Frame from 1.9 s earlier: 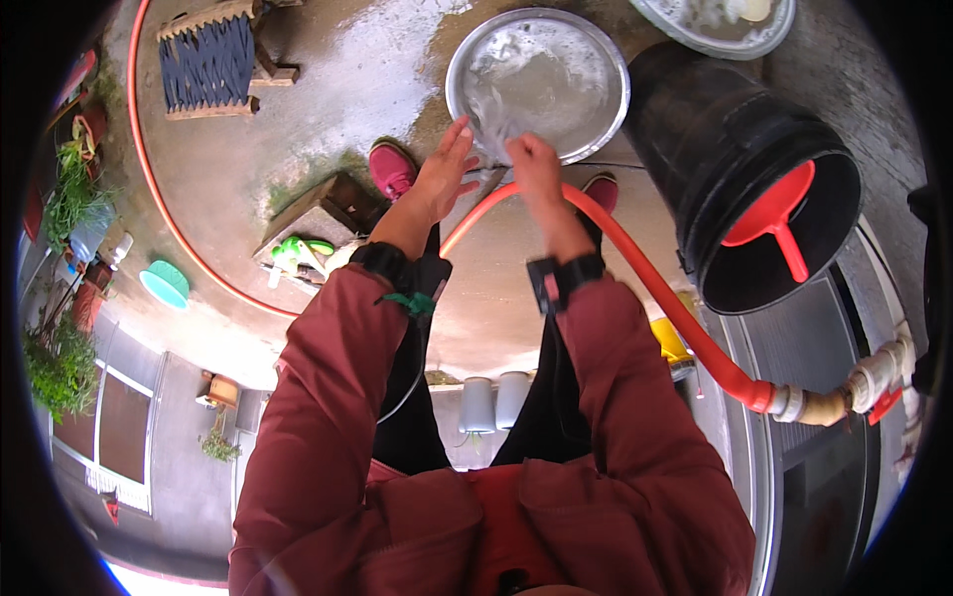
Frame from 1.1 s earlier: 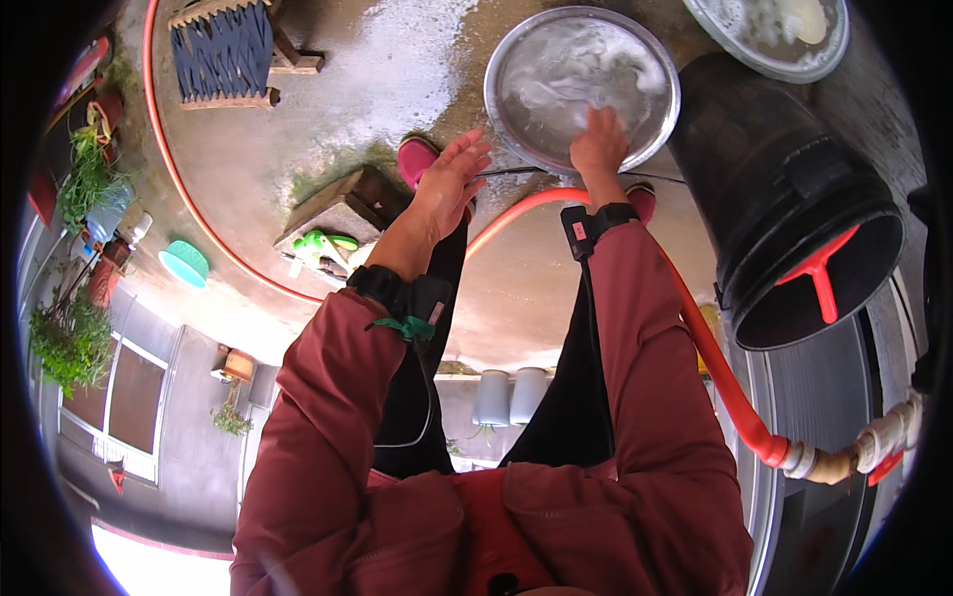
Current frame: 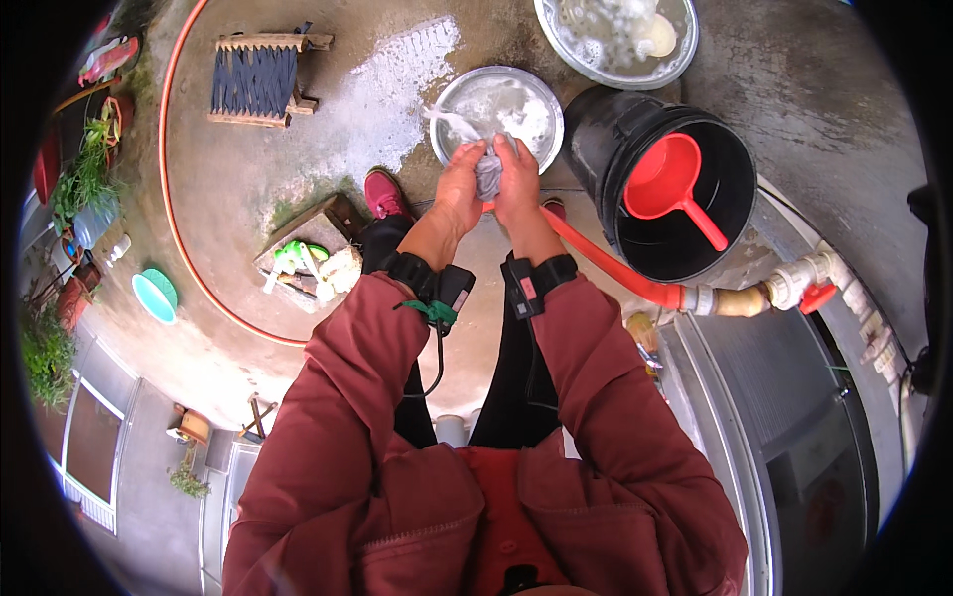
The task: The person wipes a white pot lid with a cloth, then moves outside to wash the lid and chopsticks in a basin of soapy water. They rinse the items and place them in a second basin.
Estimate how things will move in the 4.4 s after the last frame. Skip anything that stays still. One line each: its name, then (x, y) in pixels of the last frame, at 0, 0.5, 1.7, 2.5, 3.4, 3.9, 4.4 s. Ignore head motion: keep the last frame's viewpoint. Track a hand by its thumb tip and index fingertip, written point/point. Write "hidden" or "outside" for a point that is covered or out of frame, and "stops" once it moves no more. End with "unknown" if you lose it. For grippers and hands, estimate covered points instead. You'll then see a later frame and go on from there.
white cloth: (487, 170) (498, 174) (574, 309) (537, 533) (507, 510) (590, 537) (457, 587)
left hand: (479, 142)/(488, 139) (476, 167)/(508, 161) (544, 298)/(577, 273) (500, 537)/(541, 548) (507, 523)/(530, 493) (422, 556)/(496, 595) (464, 588)/outside
right hand: (500, 136)/(491, 137) (503, 165)/(508, 141) (538, 357)/(564, 266) (474, 531)/(499, 503) (537, 515)/(556, 510) (525, 532)/(532, 520) (432, 578)/(465, 579)

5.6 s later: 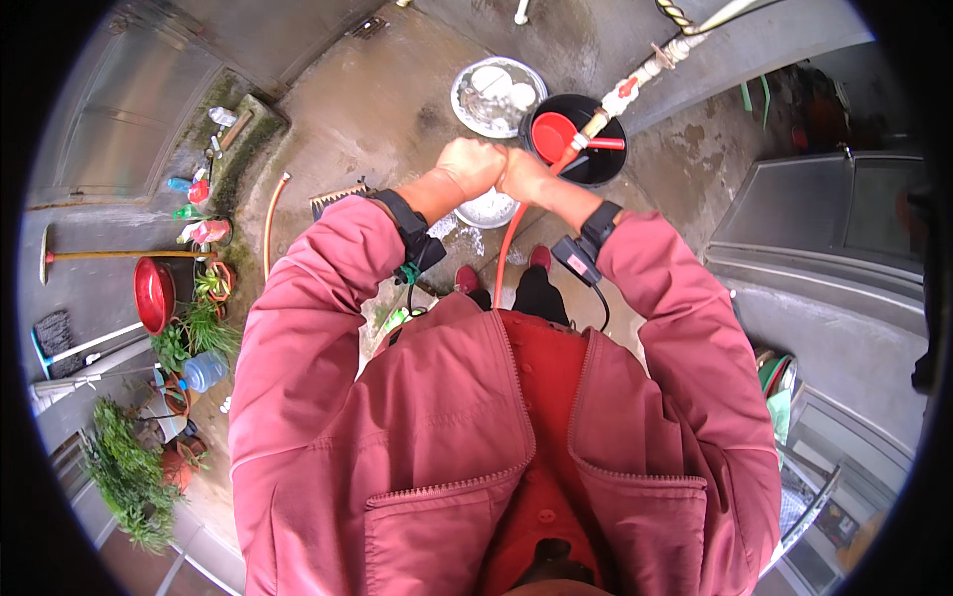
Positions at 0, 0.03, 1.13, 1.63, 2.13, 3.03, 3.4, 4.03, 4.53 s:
white cloth: hidden hidden (497, 171) (594, 217) (714, 251) (791, 206) (802, 178) (816, 105) (814, 82)
left hand: (493, 166)/(489, 161) (492, 165)/(488, 161) (513, 194)/(511, 185) (592, 220)/(583, 215) (691, 251)/(704, 227) (768, 191)/(767, 187) (780, 174)/(775, 172) (817, 98)/(816, 106) (816, 68)/(812, 69)
right hand: (492, 178)/(492, 160) (494, 174)/(494, 159) (506, 164)/(503, 154) (588, 234)/(587, 217) (729, 256)/(724, 245) (813, 222)/(810, 216) (825, 181)/(823, 172) (828, 116)/(815, 111) (822, 88)/(816, 85)

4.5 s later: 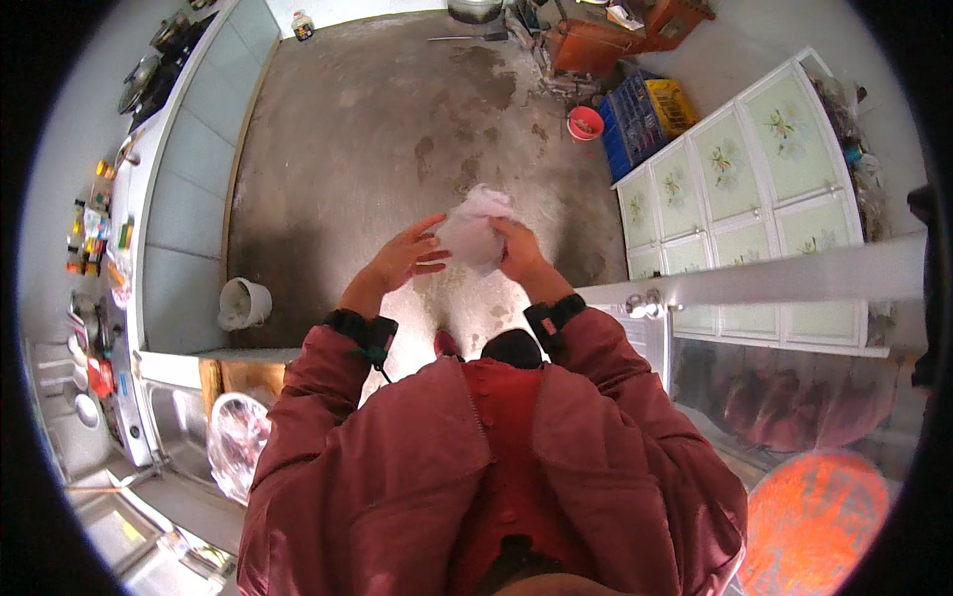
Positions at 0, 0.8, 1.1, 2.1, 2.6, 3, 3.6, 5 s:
white cloth: (474, 231) (545, 62) (557, 37) (607, 14) (615, 9) outside outside outside
left hand: (434, 240)/(442, 222) (338, 104)/(339, 108) (350, 59)/(352, 65) outside outside outside outside outside
right hand: (496, 219)/(486, 215) (560, 54)/(552, 56) (569, 29)/(563, 31) (604, 7)/(616, 13) (613, 5)/(620, 11) outside outside outside

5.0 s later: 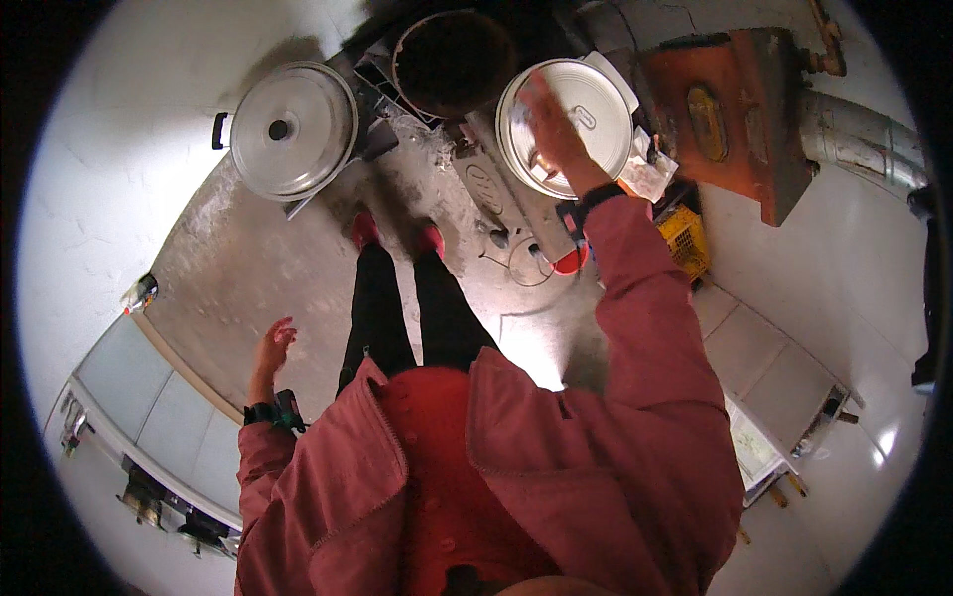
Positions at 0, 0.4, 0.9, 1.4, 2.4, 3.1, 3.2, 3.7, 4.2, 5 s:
white cloth: (532, 107) (605, 137) (577, 156) (576, 162) (550, 153) (590, 172) (560, 188) (544, 170) (517, 123) (563, 205)
left hand: (289, 330)/(291, 320) (291, 322)/(292, 310) (335, 215)/(341, 203) (523, 152)/(528, 144) (526, 175)/(533, 166) (537, 158)/(535, 152) (537, 150)/(539, 144) (407, 161)/(411, 152) (329, 190)/(332, 181) (352, 207)/(361, 196)
right hand: (531, 124)/(520, 97) (594, 142)/(611, 120) (567, 166)/(580, 145) (575, 179)/(581, 153) (552, 165)/(544, 153) (586, 186)/(583, 169) (562, 208)/(565, 187) (509, 185)/(506, 174) (495, 147)/(497, 141) (576, 213)/(588, 199)

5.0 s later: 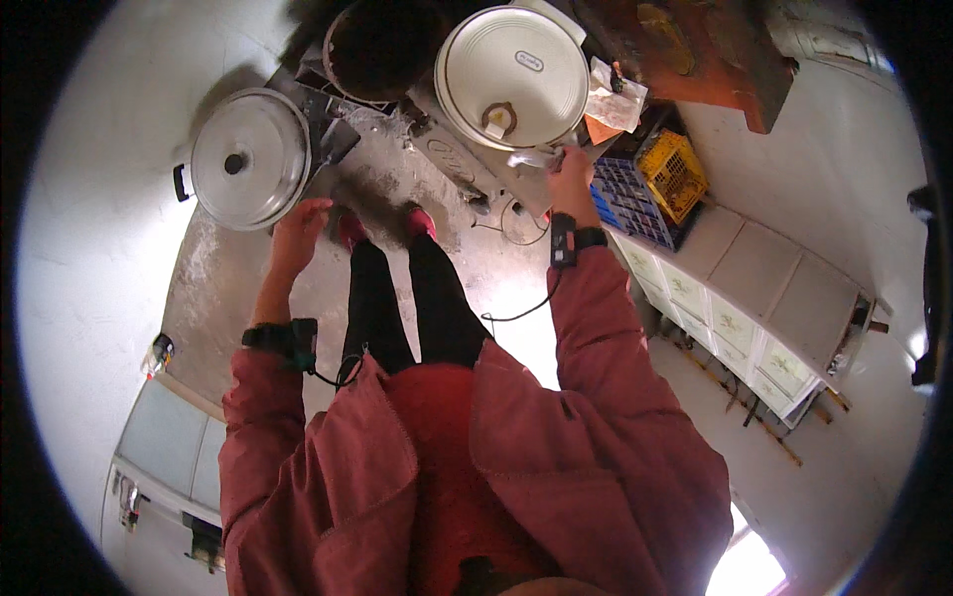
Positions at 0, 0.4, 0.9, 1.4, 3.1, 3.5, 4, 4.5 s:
white cloth: (536, 156) (595, 92) (491, 6) (392, 151) hidden (400, 160) hidden hidden
left hand: (319, 218)/(325, 205) (305, 228)/(308, 217) (290, 235)/(293, 224) (273, 230)/(277, 215) (285, 210)/(286, 217) (412, 162)/(430, 133) (453, 255)/(456, 248) (514, 339)/(517, 335)
right hand: (551, 161)/(561, 145) (596, 73)/(597, 62) (500, 8)/(494, 1) (395, 138)/(375, 121) (461, 446)/(459, 442) (410, 459)/(411, 452) (372, 436)/(375, 434) (392, 455)/(394, 453)

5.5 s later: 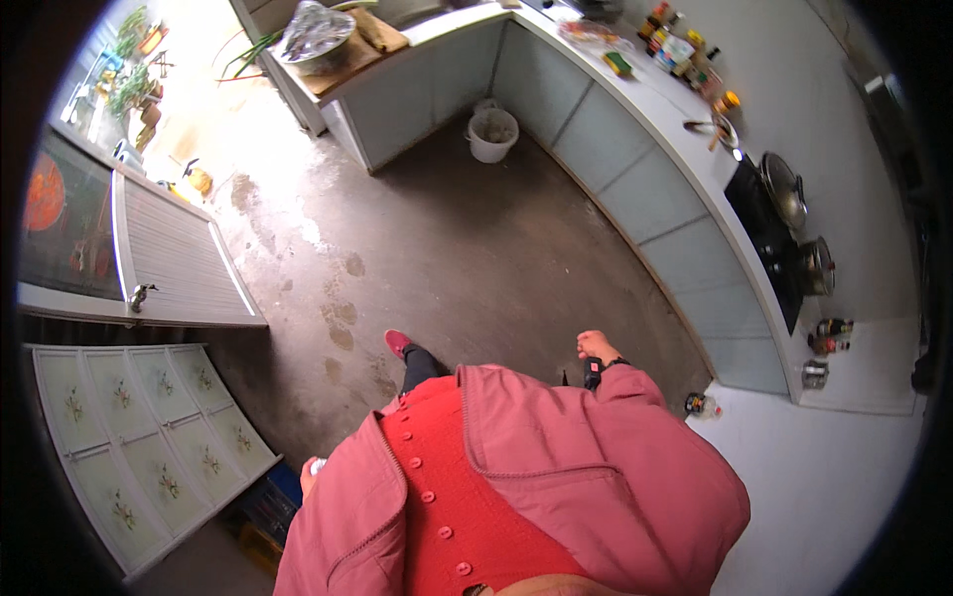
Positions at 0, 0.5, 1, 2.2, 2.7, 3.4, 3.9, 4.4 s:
white cloth: (317, 466) (268, 394) hidden (178, 198) (164, 202) (163, 162) (165, 138) (150, 155)
left hand: (326, 467)/(320, 452) (269, 397)/(263, 379) (244, 333)/(242, 322) (175, 203)/(181, 192) (164, 203)/(169, 193) (170, 151)/(176, 144) (163, 140)/(168, 135) (149, 155)/(152, 153)
right hand: (577, 344)/(574, 339) (501, 235)/(499, 231) (431, 172)/(431, 172) (325, 139)/(331, 140) (250, 100)/(255, 100) (256, 81)/(262, 80) (230, 61)/(237, 63) (209, 54)/(214, 56)

